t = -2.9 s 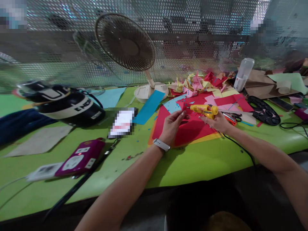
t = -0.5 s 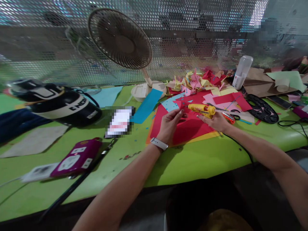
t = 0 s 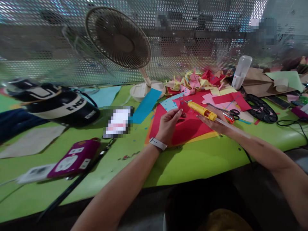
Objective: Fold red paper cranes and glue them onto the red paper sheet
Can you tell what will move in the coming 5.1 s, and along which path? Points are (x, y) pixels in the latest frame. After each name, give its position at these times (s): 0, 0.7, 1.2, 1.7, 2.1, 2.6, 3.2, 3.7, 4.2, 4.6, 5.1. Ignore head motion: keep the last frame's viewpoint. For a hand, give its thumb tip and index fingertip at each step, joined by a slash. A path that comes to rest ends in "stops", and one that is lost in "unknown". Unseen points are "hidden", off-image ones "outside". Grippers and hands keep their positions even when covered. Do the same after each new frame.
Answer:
small red paper piece: (182, 105) (178, 104) (176, 102) (177, 102) (175, 103) (173, 100) (168, 98) (163, 93) (164, 94) stops
metal tweezers: hidden (213, 125) (213, 125) (213, 125) (213, 125) (213, 125) (213, 125) (213, 125) (218, 121) (208, 109) (203, 98)
yellow hot glue gun: (203, 111) (239, 105) (253, 113) hidden hidden hidden hidden (258, 117) stops
left hand: (183, 111)/(183, 112) (179, 107)/(177, 107) (177, 105)/(176, 106) (177, 105)/(176, 107) (176, 105)/(175, 106) (172, 103)/(171, 105) (168, 101)/(167, 104) (158, 96)/(158, 100) (160, 97)/(159, 100) stops
right hand: (198, 116)/(206, 117) (237, 111)/(241, 105) (255, 120)/(254, 111) (232, 115)/(230, 113) (225, 115)/(225, 117) (232, 113)/(230, 114) (239, 118)/(238, 120) (222, 125)/(214, 123) (215, 123)/(211, 121) (203, 111)/(205, 114) (194, 105)/(197, 107)

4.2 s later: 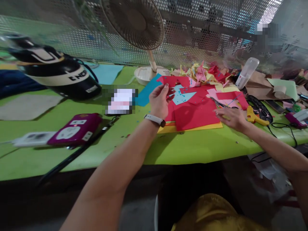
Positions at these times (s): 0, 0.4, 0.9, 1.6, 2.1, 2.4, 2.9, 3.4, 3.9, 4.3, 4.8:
metal tweezers: (221, 114) (212, 102) (209, 92) (195, 87) (193, 87) (195, 88) (196, 88) (198, 88) (197, 89) (197, 89) (200, 86)
left hand: (168, 83)/(167, 87) (170, 84)/(169, 87) (169, 84)/(168, 87) (163, 85)/(161, 87) (162, 86)/(160, 88) (162, 86)/(161, 88) (163, 86)/(161, 88) (164, 87)/(162, 89) (164, 88)/(163, 89) (164, 88)/(164, 89) (167, 87)/(165, 89)
right hand: (218, 116)/(214, 114) (207, 104)/(208, 107) (199, 97)/(201, 99) (187, 88)/(187, 90) (186, 89)/(186, 90) (186, 89)/(188, 92) (187, 87)/(188, 89) (187, 88)/(188, 90) (187, 89)/(188, 92) (187, 89)/(188, 92) (193, 83)/(193, 87)

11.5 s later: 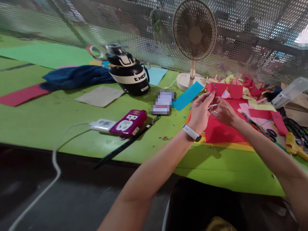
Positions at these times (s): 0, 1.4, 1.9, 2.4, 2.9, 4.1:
small red paper piece: (223, 90) (219, 103) (221, 103) (222, 106) (224, 107) (227, 109)
metal tweezers: (217, 107) (241, 101) (250, 100) (247, 102) (245, 109) (250, 110)
left hand: (215, 93)/(213, 94) (217, 103)/(213, 104) (219, 106)/(215, 105) (220, 107)/(215, 108) (223, 110)/(219, 109) (226, 111)/(221, 110)
right hand: (207, 110)/(208, 106) (240, 103)/(241, 104) (251, 97)/(246, 102) (245, 101)/(242, 99) (236, 110)/(235, 107) (241, 107)/(239, 106)

